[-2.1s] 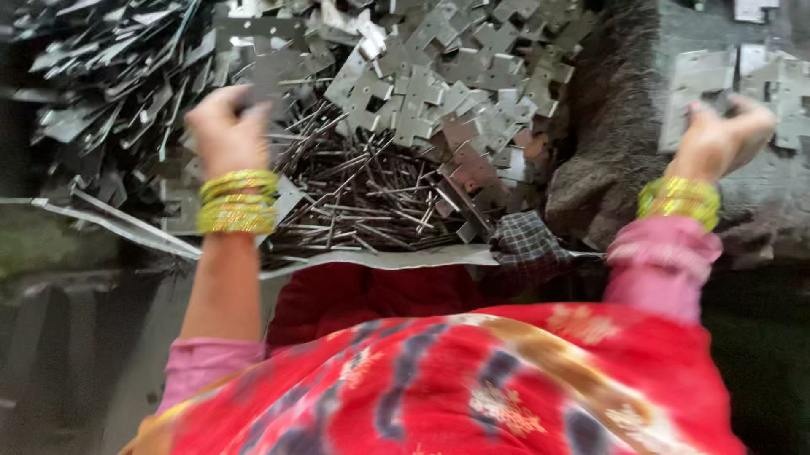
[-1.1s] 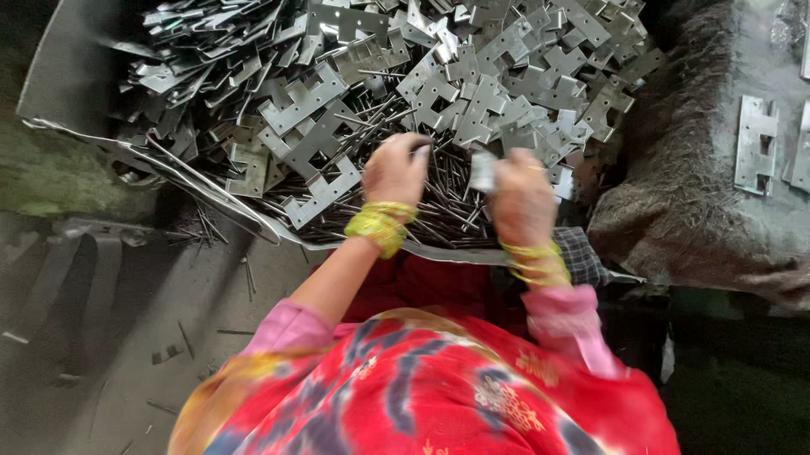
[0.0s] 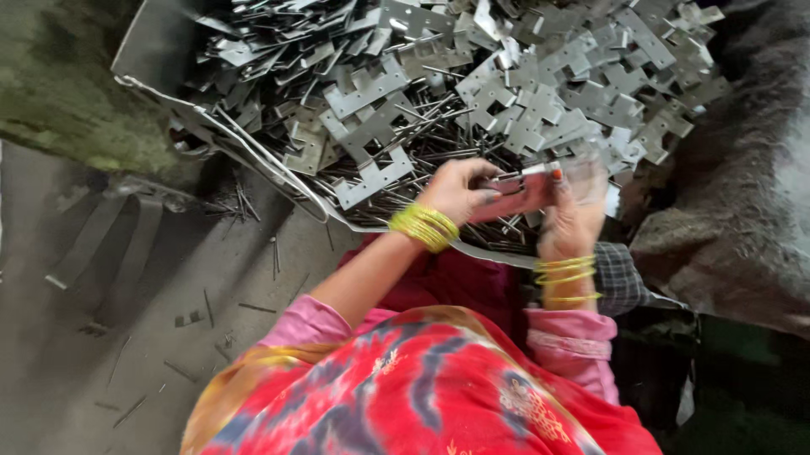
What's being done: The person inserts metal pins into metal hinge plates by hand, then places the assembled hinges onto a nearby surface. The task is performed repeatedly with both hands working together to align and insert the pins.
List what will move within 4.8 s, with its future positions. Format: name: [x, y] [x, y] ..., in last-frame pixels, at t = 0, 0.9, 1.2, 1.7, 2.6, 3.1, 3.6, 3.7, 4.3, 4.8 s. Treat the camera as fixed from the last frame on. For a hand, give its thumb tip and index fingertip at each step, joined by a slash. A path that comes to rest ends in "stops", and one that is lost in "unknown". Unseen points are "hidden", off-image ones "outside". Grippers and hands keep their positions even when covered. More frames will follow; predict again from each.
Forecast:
steel hinge: [521, 192] outside outside outside outside hidden hidden hidden hidden hidden
steel hinge: hidden [576, 178] [532, 158] [521, 183] [535, 195] [519, 195] outside outside stops
notched hinge plate: hidden hidden hidden [541, 113] [510, 163] hidden hidden hidden hidden hidden
steel hinge: hidden hidden hidden hidden hidden hidden [402, 21] [405, 14] [519, 156] [575, 149]
left hand: [499, 200]/[504, 179] [530, 141]/[534, 135] [466, 142]/[470, 134] [531, 116]/[536, 111] [491, 162]/[488, 152] [500, 188]/[504, 174] [424, 71]/[426, 35] [428, 67]/[430, 29] [486, 128]/[476, 115] [501, 99]/[496, 101]
right hand: [546, 170]/[566, 150] [619, 159]/[596, 168] [543, 170]/[539, 169] [526, 182]/[524, 181] [555, 171]/[537, 163] [531, 186]/[545, 161] [799, 199]/outside [809, 189]/outside [497, 152]/[491, 142] [562, 142]/[562, 137]

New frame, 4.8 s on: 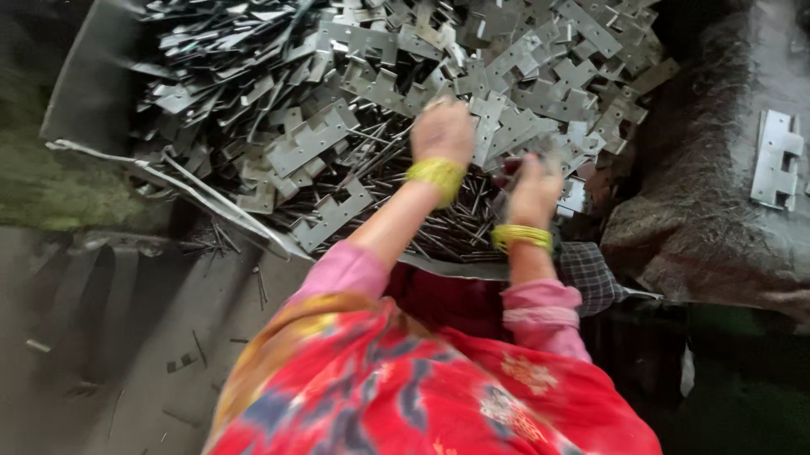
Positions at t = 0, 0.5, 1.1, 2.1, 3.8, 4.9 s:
steel hinge: [538, 162] [521, 196] [469, 196] hidden hidden hidden
notched hinge plate: hidden hidden hidden [377, 171] [503, 194] hidden
left hand: [459, 119]/[456, 120] [512, 149]/[512, 133] [460, 195]/[447, 163] [374, 166]/[363, 150] [521, 143]/[500, 148] [504, 375]/[540, 378]
right hand: [524, 157]/[525, 151] [550, 171]/[525, 162] [488, 160]/[477, 155] [448, 168]/[465, 162] [520, 188]/[524, 160] [525, 199]/[528, 205]

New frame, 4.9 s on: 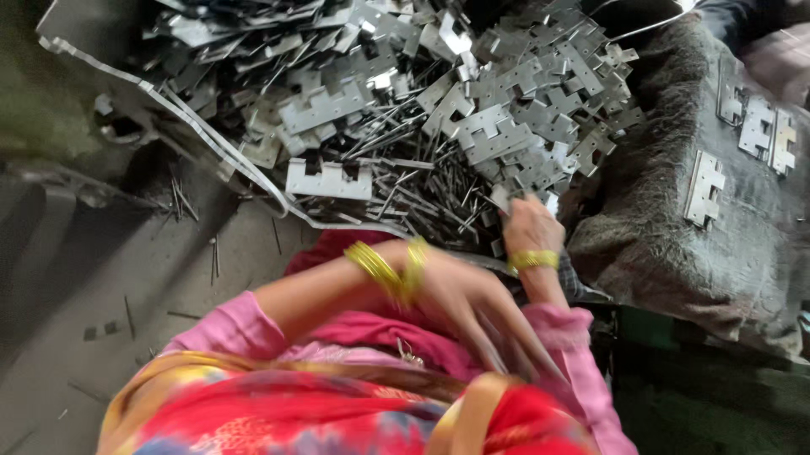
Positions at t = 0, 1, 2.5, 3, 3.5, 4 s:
steel hinge: [506, 200] [496, 207] [789, 259] hidden hidden hidden
steel hinge: hidden hidden [551, 182] [482, 145] [497, 165] [556, 221]
left hand: [483, 358]/[513, 367] [505, 170]/[503, 157] [523, 208]/[504, 181] [394, 138]/[396, 130] [466, 123]/[465, 121] [492, 133]/[490, 123]
right hand: [516, 208]/[516, 214] [529, 191]/[501, 170] [594, 209]/[567, 200] [463, 161]/[478, 154] [497, 188]/[500, 191] [554, 205]/[550, 193]

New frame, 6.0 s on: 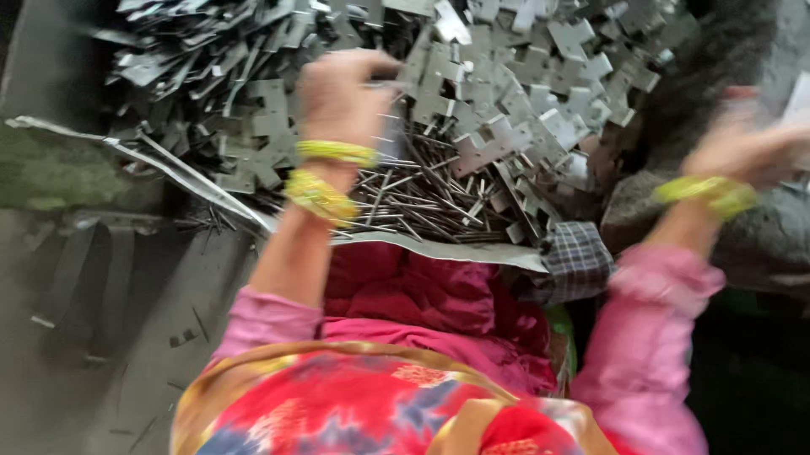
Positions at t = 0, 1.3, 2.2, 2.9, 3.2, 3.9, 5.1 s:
steel hinge: [387, 124] [528, 144] [440, 163] [771, 151] hidden hidden hidden
steel hinge: hidden hidden hidden hidden [379, 82] [442, 121] [510, 188]
left hand: [400, 91]/[396, 75] [420, 45]/[419, 54] [414, 164]/[419, 150] [345, 99]/[335, 85] [339, 79]/[321, 49] [394, 156]/[392, 146] [431, 164]/[431, 147]
right hand: [690, 89]/[730, 63] [535, 122]/[528, 115] [447, 185]/[445, 152] [749, 182]/outside unknown

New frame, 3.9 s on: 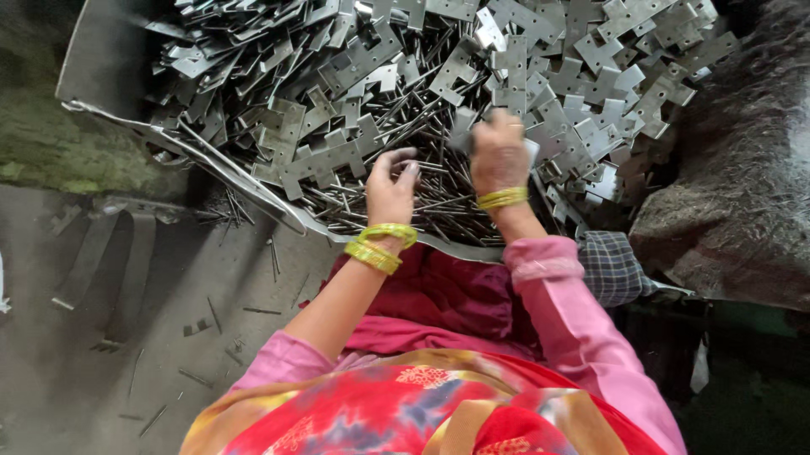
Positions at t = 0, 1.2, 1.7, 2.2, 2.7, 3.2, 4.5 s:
steel hinge: [468, 130] [533, 200] [511, 201] [473, 210] [787, 179] hidden hidden
steel hinge: hidden hidden hidden hidden [385, 130] [463, 55] [689, 119]
left hand: [419, 163]/[417, 152] [454, 172]/[455, 156] [506, 211]/[497, 195] [459, 185]/[466, 167] [356, 162]/[347, 124] [430, 93]/[417, 83] [510, 126]/[537, 108]
right hand: [486, 138]/[486, 140] [530, 181]/[526, 170] [524, 181]/[528, 164] [497, 224]/[499, 205] [777, 199]/outside [743, 145]/outside [646, 134]/[653, 129]

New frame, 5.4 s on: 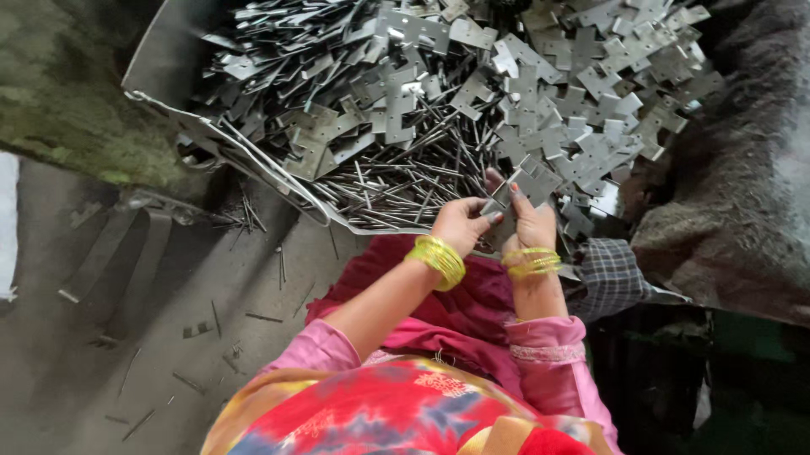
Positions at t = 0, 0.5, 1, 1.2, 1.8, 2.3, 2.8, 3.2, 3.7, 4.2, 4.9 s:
steel hinge: [509, 202] [554, 218] outside outside outside hidden hidden hidden hidden hidden hidden
steel hinge: hidden hidden [499, 115] [559, 212] [489, 130] [767, 192] [549, 199] [514, 200] [735, 154] outside outside
notched hinge plate: hidden hidden hidden hidden hidden hidden hidden hidden [478, 86] [511, 175] [589, 166]
left hand: [502, 212]/[498, 202] [422, 145]/[417, 132] [463, 134]/[463, 95] [537, 188]/[537, 163] [428, 154]/[428, 145] [548, 149]/[550, 139] [531, 154]/[532, 141] [494, 206]/[492, 204] [476, 111]/[476, 110] [507, 143]/[506, 130] [496, 130]/[497, 126]
right hand: [518, 185]/[519, 173] [556, 221]/[556, 215] outside [559, 236]/[583, 182] [487, 149]/[498, 151] [760, 178]/[760, 177] [571, 193]/[546, 176] [526, 181]/[538, 160] [729, 178]/[758, 178] [539, 196]/[545, 161] [574, 156]/[577, 158]

